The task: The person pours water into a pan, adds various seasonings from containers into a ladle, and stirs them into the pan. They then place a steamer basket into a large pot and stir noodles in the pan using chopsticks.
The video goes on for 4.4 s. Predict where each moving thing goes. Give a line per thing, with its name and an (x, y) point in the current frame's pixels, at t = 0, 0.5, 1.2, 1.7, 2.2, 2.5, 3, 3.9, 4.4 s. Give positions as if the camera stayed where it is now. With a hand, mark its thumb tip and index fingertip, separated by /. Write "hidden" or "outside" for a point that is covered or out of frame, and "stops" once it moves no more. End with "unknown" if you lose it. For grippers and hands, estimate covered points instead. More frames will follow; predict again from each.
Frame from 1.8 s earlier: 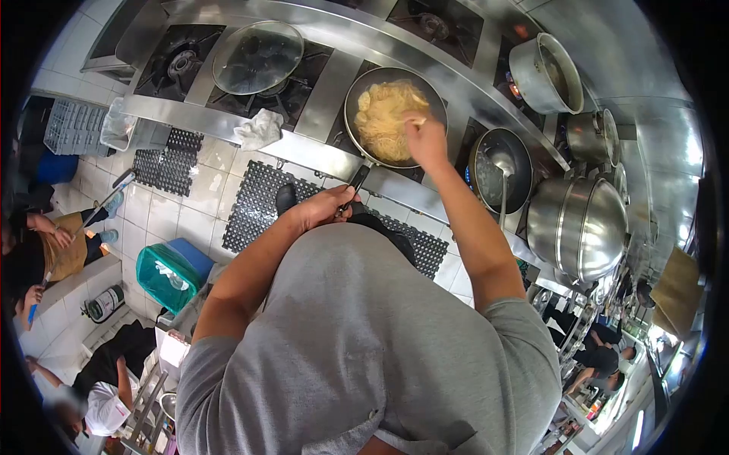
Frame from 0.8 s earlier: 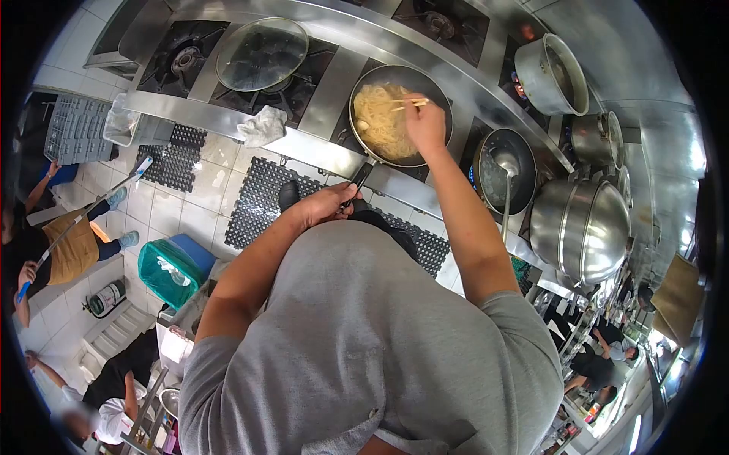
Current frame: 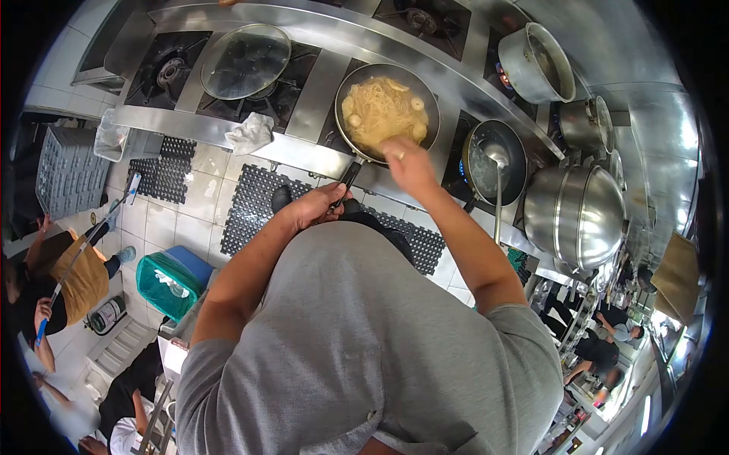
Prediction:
pair of wooden chopsticks: (391, 148) (417, 143) (419, 140) (405, 109) (384, 103) (376, 111) (427, 101) (410, 86) (388, 100)
right hand: (391, 152)/(383, 146) (418, 143)/(413, 139) (420, 139)/(417, 135) (408, 106)/(404, 104) (387, 101)/(384, 100) (377, 111)/(375, 109) (429, 98)/(428, 95) (414, 80)/(411, 78) (387, 103)/(384, 99)

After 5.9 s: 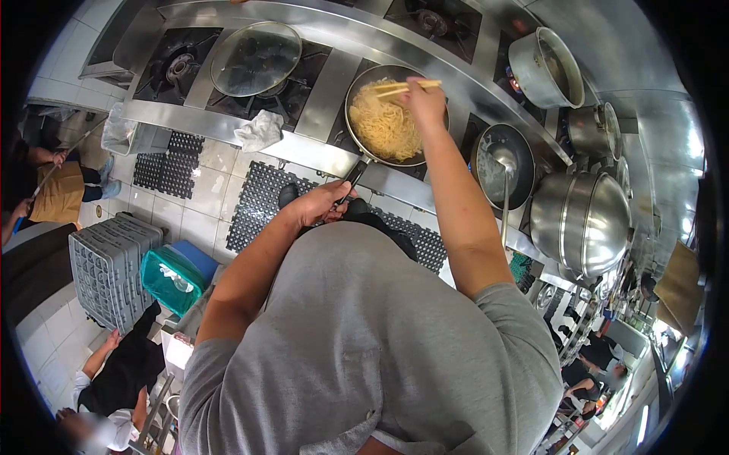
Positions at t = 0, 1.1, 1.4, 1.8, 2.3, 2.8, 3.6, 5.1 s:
pair of wooden chopsticks: (407, 88) (391, 119) (407, 128) (385, 135) (411, 108) (413, 140) (406, 156) (407, 121)
right hand: (410, 82)/(407, 82) (393, 116)/(390, 113) (403, 129)/(400, 122) (391, 129)/(387, 124) (412, 105)/(408, 100) (411, 143)/(407, 138) (415, 154)/(409, 148) (409, 119)/(407, 116)

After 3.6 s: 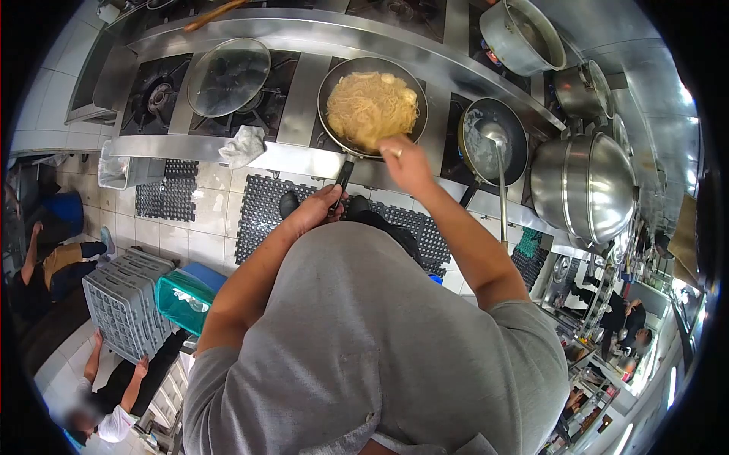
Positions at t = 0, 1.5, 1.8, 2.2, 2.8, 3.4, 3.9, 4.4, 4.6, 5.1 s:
pair of wooden chopsticks: (386, 147) (381, 112) (370, 127) (373, 105) (403, 86) (354, 112) (411, 111) (380, 149) (415, 120) (354, 101)
right hand: (394, 144)/(388, 139) (382, 109)/(380, 107) (373, 126)/(365, 121) (374, 105)/(369, 101) (401, 84)/(399, 82) (357, 116)/(354, 114) (410, 112)/(405, 108) (378, 153)/(373, 149) (416, 119)/(412, 115) (352, 102)/(349, 100)

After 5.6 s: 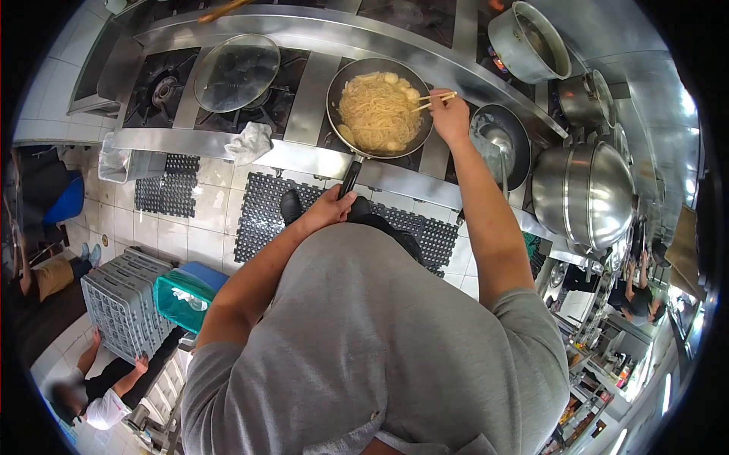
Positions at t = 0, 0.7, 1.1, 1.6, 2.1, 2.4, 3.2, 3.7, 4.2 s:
pair of wooden chopsticks: (434, 99) (398, 140) (404, 127) (371, 134) (392, 110) (377, 121) (415, 109) (428, 98) (427, 91)
right hand: (433, 95)/(431, 93) (394, 149)/(386, 146) (402, 128)/(397, 124) (374, 135)/(365, 135) (392, 113)/(386, 110) (380, 122)/(372, 119) (414, 108)/(408, 106) (428, 96)/(426, 93) (422, 88)/(420, 87)

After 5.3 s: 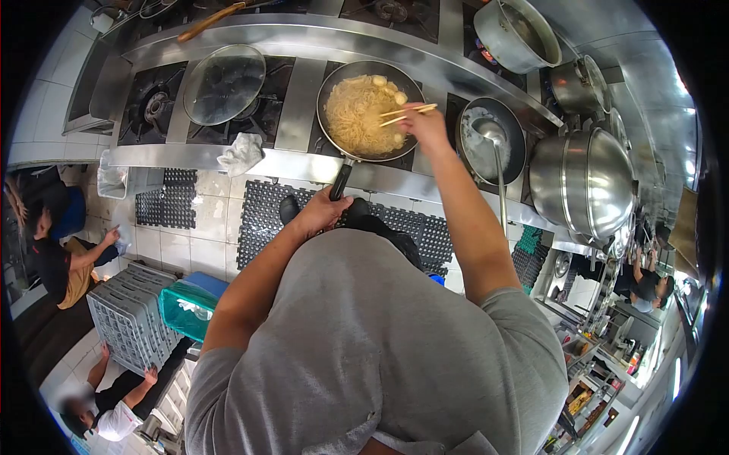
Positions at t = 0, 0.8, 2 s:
pair of wooden chopsticks: (408, 113) (364, 127) (395, 140)
left hand: (353, 197)/(344, 200) (355, 199)/(346, 203) (322, 194)/(322, 197)
right hand: (406, 108)/(402, 106) (366, 124)/(359, 120) (392, 139)/(386, 134)

